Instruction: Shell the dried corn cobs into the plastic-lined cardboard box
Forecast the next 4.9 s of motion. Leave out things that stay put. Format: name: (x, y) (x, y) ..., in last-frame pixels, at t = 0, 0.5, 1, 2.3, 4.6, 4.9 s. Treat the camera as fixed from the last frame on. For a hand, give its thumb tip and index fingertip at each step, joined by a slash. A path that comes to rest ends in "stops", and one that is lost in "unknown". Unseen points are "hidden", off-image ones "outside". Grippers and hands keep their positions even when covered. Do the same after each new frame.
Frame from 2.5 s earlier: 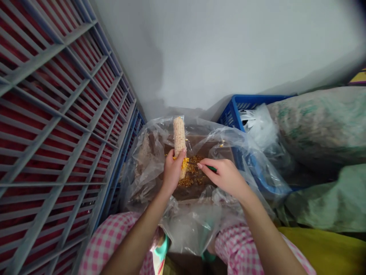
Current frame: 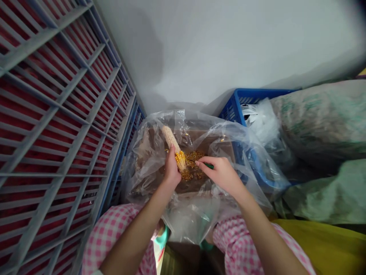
partly shelled corn cob: (174, 147) (180, 148) hidden (183, 150) (176, 145) (176, 146)
left hand: (174, 146)/(181, 147) (182, 148)/(183, 151) unknown
right hand: (198, 161)/(195, 166) (195, 166)/(194, 170) (189, 163)/(189, 165) (197, 166)/(198, 171) (198, 161)/(196, 164) (191, 160)/(188, 166)

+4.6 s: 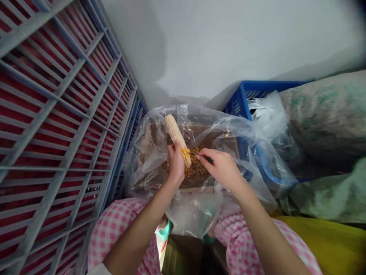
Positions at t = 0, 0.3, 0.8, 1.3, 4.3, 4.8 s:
partly shelled corn cob: (178, 140) (178, 141) (180, 140) (181, 139) hidden (182, 146)
left hand: (177, 142)/(180, 145) (179, 146)/(180, 149) (183, 141)/(181, 142) (186, 141)/(182, 143) unknown
right hand: (200, 156)/(198, 159) (193, 156)/(190, 161) (199, 158)/(199, 163) (201, 158)/(203, 165) (198, 154)/(202, 161) (198, 160)/(200, 166)

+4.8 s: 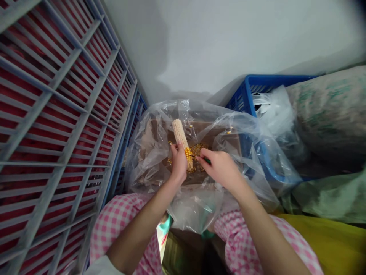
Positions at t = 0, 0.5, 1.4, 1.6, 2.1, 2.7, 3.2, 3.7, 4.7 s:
partly shelled corn cob: (182, 143) (185, 143) (192, 144) (191, 146) (191, 141) (188, 141) (183, 138) (185, 135) (179, 141)
green-handled screwdriver: (202, 159) (198, 159) (201, 144) (199, 143) (202, 148) (210, 137) (207, 155) (207, 158) (191, 162)
right hand: (199, 157)/(201, 163) (194, 157)/(194, 161) (195, 144)/(197, 151) (197, 144)/(196, 151) (194, 142)/(196, 146) (208, 135)/(202, 141) (200, 153)/(196, 160) (200, 155)/(199, 164) (191, 157)/(193, 165)

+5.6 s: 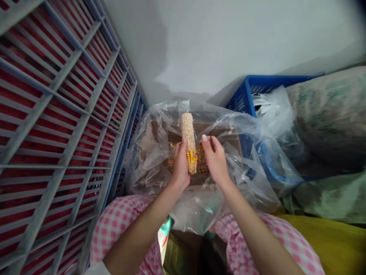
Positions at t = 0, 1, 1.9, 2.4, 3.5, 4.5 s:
partly shelled corn cob: (189, 142) (189, 138) (185, 142) (185, 141) (186, 137) (180, 142)
green-handled screwdriver: hidden hidden (195, 140) (195, 141) hidden (209, 146)

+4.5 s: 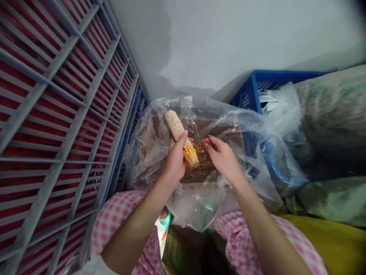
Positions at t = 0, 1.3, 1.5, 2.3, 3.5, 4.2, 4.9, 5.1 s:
partly shelled corn cob: (182, 138) (194, 130) (193, 132) (192, 133) (195, 129) (190, 129) stops
left hand: (187, 132)/(186, 137) (202, 135)/(204, 137) (199, 135)/(203, 139) (203, 137)/(206, 144) (192, 133)/(205, 141) (199, 134)/(202, 140) stops
right hand: (207, 142)/(201, 141) (200, 146)/(207, 153) (196, 149)/(206, 154) (196, 150)/(201, 151) (211, 136)/(208, 148) (206, 139)/(205, 149) (198, 146)/(202, 146) (196, 148)/(202, 148)

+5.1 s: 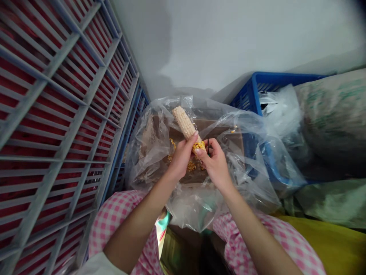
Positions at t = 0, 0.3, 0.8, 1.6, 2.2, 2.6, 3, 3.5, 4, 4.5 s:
green-handled screwdriver: (209, 147) hidden hidden hidden (213, 146) (216, 147) (215, 148) (213, 150) (221, 147) (216, 151)
left hand: (199, 133)/(203, 141) (200, 132)/(206, 140) (191, 130)/(201, 135) (193, 131)/(202, 137) (203, 136)/(203, 141) (199, 133)/(202, 136) (199, 133)/(201, 138) (203, 136)/(203, 138) stops
right hand: (196, 148)/(202, 149) (209, 141)/(210, 148) (213, 138)/(210, 148) (209, 140)/(211, 146) (198, 150)/(203, 143) (198, 150)/(204, 141) (200, 152)/(204, 141) (200, 153)/(202, 139) (201, 148)/(209, 135) (202, 148)/(202, 133)

